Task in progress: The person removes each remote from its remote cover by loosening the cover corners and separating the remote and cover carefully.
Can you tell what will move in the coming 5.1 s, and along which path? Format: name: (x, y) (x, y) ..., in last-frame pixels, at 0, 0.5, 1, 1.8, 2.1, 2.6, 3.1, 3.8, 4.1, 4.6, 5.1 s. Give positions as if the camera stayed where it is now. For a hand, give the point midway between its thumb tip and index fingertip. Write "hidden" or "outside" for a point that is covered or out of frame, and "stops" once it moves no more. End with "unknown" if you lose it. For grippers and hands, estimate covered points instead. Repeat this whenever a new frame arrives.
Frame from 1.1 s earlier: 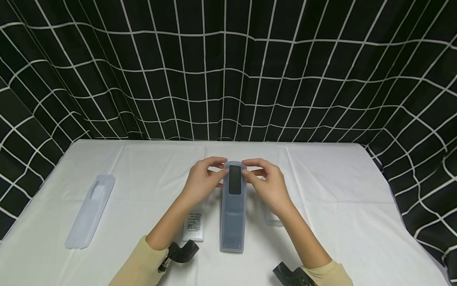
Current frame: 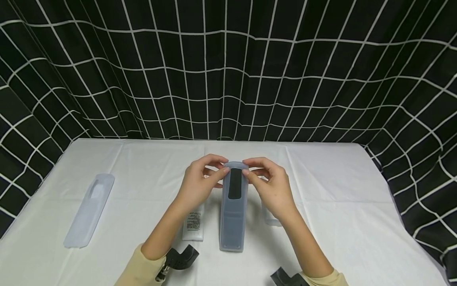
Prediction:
black remote control: (233, 205) (233, 196) (235, 193) (235, 195) stops
translucent silicone remote cover: (233, 207) (233, 199) (235, 196) (234, 199) stops

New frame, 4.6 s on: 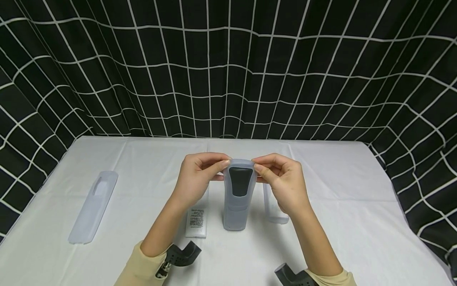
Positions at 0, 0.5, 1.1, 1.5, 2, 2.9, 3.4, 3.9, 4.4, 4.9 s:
left hand: (240, 160) (242, 161) (240, 160) (240, 158) (242, 162) (245, 166) (243, 171) stops
right hand: (261, 163) (261, 162) (260, 163) (259, 163) (259, 161) (258, 163) (259, 172) stops

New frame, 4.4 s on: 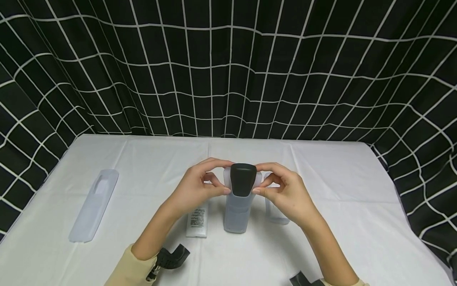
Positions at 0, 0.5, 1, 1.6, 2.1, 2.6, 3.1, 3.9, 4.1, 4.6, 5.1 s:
right hand: (261, 178) (262, 175) (263, 178) (263, 181) (262, 184) (263, 186) (263, 188) (266, 182) (267, 179) (265, 176) (268, 170)

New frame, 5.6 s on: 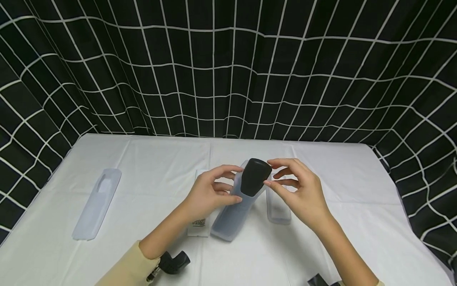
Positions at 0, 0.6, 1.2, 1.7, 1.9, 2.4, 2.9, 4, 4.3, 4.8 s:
black remote control: (243, 198) (237, 211) (234, 216) (235, 213) (236, 209) (245, 202) (249, 193) stops
translucent silicone remote cover: (239, 203) (231, 215) (228, 221) (228, 216) (229, 213) (237, 204) (239, 195) (239, 190) stops
left hand: (250, 181) (250, 190) (249, 194) (249, 190) (248, 190) (238, 197) (230, 195) (220, 184) (218, 180) (214, 178)
right hand: (273, 171) (268, 183) (266, 192) (269, 192) (270, 190) (278, 187) (286, 184) (284, 189) stops

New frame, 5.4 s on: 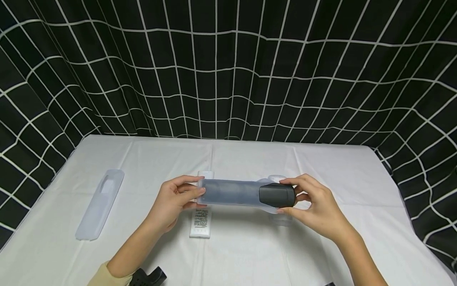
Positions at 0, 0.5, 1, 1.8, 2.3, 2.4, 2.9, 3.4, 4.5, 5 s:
black remote control: (249, 193) (248, 192) (248, 192) (251, 191) (253, 191) (253, 191) (255, 191) (259, 188) (261, 188) (264, 188)
translucent silicone remote cover: (240, 193) (239, 192) (239, 191) (238, 190) (238, 190) (238, 190) (238, 189) stops
left hand: (216, 182) (214, 178) (213, 176) (211, 175) (210, 175) (210, 174) (208, 174) (206, 173) (204, 172) (211, 175)
right hand: (284, 193) (283, 193) (284, 193) (287, 192) (288, 192) (289, 192) (290, 192) (293, 190) (296, 189) (291, 186)

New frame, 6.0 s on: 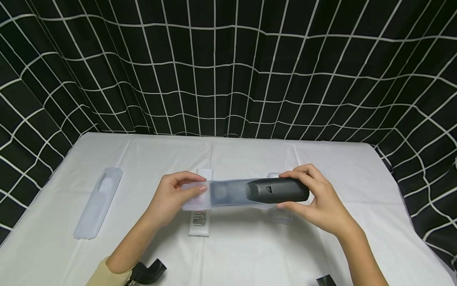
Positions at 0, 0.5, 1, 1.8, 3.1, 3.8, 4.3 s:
black remote control: (260, 191) (264, 190) (268, 189) (272, 188) (265, 193) (265, 185) (264, 185)
translucent silicone remote cover: (229, 193) (228, 192) (226, 191) (224, 192) (219, 209) (221, 210) (222, 219)
left hand: (217, 182) (215, 181) (213, 180) (211, 180) (231, 196) (231, 196) (233, 203)
right hand: (284, 188) (288, 187) (291, 185) (295, 184) (290, 181) (298, 162) (297, 161)

